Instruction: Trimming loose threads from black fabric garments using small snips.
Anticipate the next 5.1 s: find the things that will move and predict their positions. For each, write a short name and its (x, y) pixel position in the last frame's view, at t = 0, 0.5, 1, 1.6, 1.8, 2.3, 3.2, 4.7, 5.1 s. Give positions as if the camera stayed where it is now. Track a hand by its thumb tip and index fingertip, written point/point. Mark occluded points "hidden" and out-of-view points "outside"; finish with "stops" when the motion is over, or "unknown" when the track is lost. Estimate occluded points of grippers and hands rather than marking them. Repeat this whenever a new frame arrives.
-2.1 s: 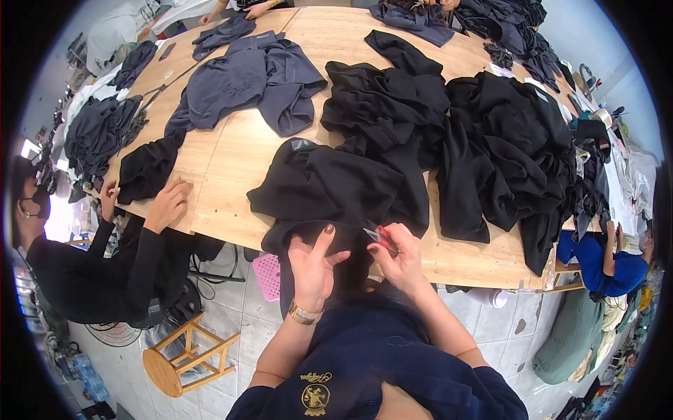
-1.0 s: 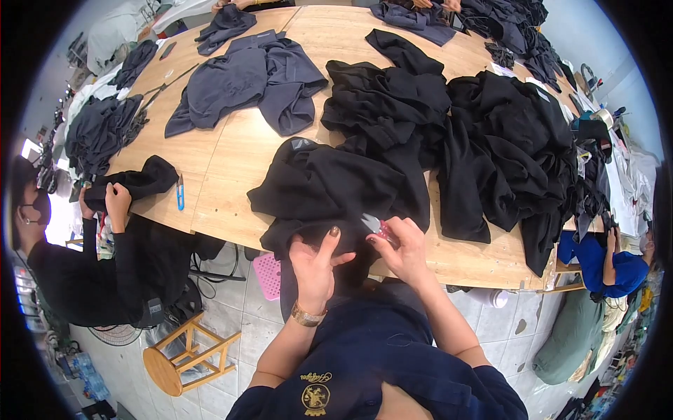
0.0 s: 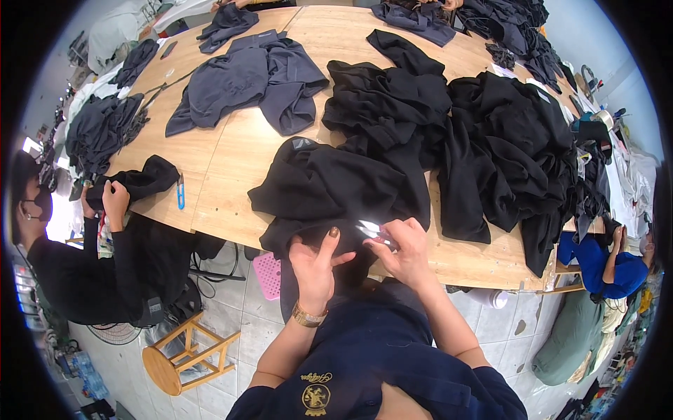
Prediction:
red-handled thread snips: (379, 234) (369, 237) (380, 232) (369, 239) (371, 238) (369, 239) (368, 229) stops
left hand: (331, 231)/(320, 222) (332, 231)/(321, 223) (322, 227)/(320, 220) (322, 228)/(319, 221) (323, 228)/(320, 219) (322, 228)/(319, 220) (339, 235)/(323, 227) (336, 235)/(329, 228) (342, 237)/(335, 229)
right hand: (364, 244)/(385, 241) (361, 248)/(381, 244) (366, 241)/(385, 240) (364, 249)/(383, 247) (362, 249)/(382, 247) (362, 249)/(380, 246) (359, 238)/(356, 234) stops

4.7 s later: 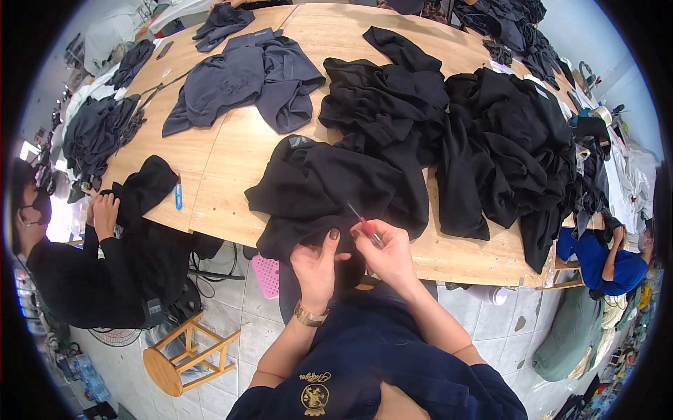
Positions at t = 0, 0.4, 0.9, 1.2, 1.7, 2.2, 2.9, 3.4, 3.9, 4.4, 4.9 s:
red-handled thread snips: (366, 226) (363, 226) (368, 222) (362, 223) (377, 213) (368, 222) (364, 241) (369, 236) (363, 230) (350, 241) (360, 234)
left hand: (334, 233)/(327, 227) (340, 236)/(333, 227) (339, 235)/(332, 227) (341, 233)/(334, 223) (330, 229)/(321, 222) (338, 233)/(331, 224) (322, 225)/(318, 216) (322, 227)/(317, 219) (331, 230)/(321, 226) (336, 236)/(324, 228) (342, 233)/(331, 226)
right hand: (356, 235)/(355, 236) (356, 236)/(358, 234) (356, 234)/(355, 235) (355, 234)/(358, 230) (361, 230)/(360, 231) (353, 238)/(356, 238) (357, 251)/(375, 246) (358, 246)/(375, 240) (357, 238)/(362, 228) (354, 246)/(356, 231) (357, 240)/(358, 228)

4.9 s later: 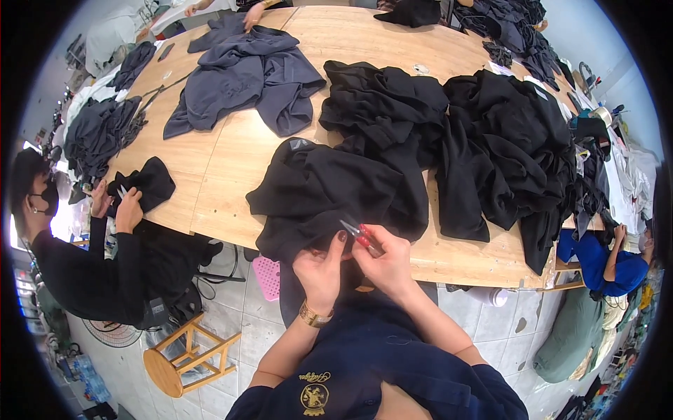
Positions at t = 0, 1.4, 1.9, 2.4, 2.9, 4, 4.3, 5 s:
red-handled thread snips: (361, 236) (367, 242) (368, 240) (370, 238) (367, 239) (368, 222) (389, 212) (361, 247)
left hand: (343, 235)/(332, 228) (324, 228)/(320, 222) (326, 229)/(322, 225) (330, 231)/(322, 225) (328, 230)/(322, 224) (326, 229)/(320, 223) (320, 228)/(317, 221) (320, 228)/(318, 221)
right hand: (358, 241)/(359, 230) (360, 251)/(380, 248) (360, 250)/(380, 246) (361, 249)/(380, 244) (359, 248)/(378, 243) (357, 228)/(366, 218) (377, 217)/(385, 218) (351, 258)/(375, 256)

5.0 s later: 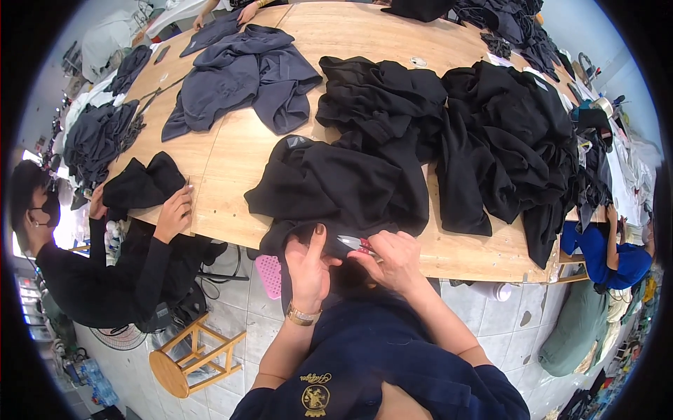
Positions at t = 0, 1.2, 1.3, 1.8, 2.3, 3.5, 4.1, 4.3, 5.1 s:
red-handled thread snips: (360, 245) (378, 219) (353, 234) (366, 229) (366, 233) (369, 235) (361, 235) (359, 235) (364, 232)
left hand: (318, 226)/(316, 219) (312, 226)/(317, 223) (311, 226)/(319, 223) (316, 228)/(321, 222) (331, 236)/(312, 219) (324, 234)/(311, 217) (333, 239)/(308, 215) stops
right hand: (350, 256)/(374, 253) (359, 225)/(364, 220) (346, 234)/(355, 222) (355, 230)/(358, 229) (359, 235)/(357, 224) (358, 246)/(378, 244) stops

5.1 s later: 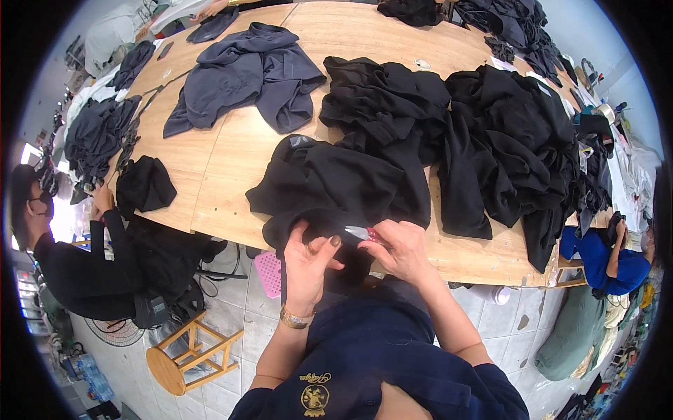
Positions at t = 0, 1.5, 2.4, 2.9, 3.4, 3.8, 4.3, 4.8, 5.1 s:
red-handled thread snips: (366, 233) (368, 227) (366, 230) (371, 225) (369, 225) (376, 207) (349, 274) (374, 277) (405, 224)
left hand: (336, 239)/(311, 216) (334, 239)/(310, 215) (337, 244)/(311, 218) (337, 243)/(310, 218) (338, 245)/(312, 219) (331, 239)/(309, 216) (327, 224)/(336, 219) (338, 232)/(352, 235) (328, 233)/(343, 236)
right hand: (359, 247)/(379, 241) (359, 238)/(382, 236) (360, 243)/(383, 235) (363, 239)/(387, 234) (362, 238)/(383, 228) (359, 230)/(371, 219) (360, 259)/(365, 252) (358, 253)/(372, 260) (379, 223)/(389, 223)

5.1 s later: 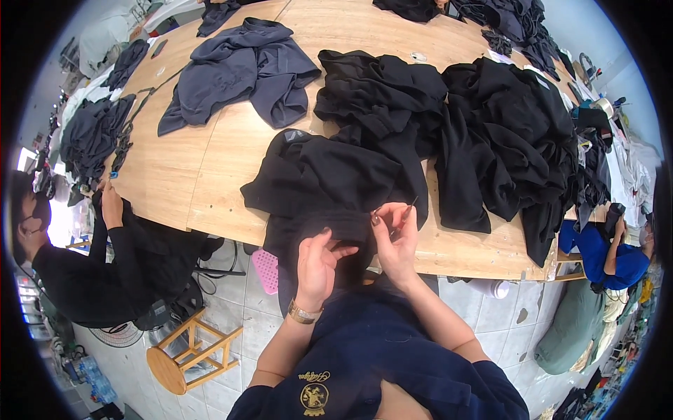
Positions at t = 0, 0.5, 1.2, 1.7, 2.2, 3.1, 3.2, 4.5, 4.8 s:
red-handled thread snips: (403, 218) (402, 200) (436, 194) (405, 220) (357, 245) (355, 230) (361, 223) (362, 225) (351, 235)
left hand: (324, 228)/(340, 231) (340, 241)/(347, 240) (380, 266)/(361, 241) (285, 235)/(306, 246) (313, 252)/(325, 257) (305, 248)/(322, 243) (295, 245)/(320, 243) (285, 240)/(303, 227) (315, 244)/(303, 231)
right hand: (376, 217)/(386, 218) (370, 203)/(383, 204) (397, 210)/(418, 214) (388, 225)/(400, 227) (338, 245)/(339, 232) (347, 240)/(365, 237) (353, 232)/(368, 233) (335, 239)/(351, 223) (344, 248)/(362, 243)

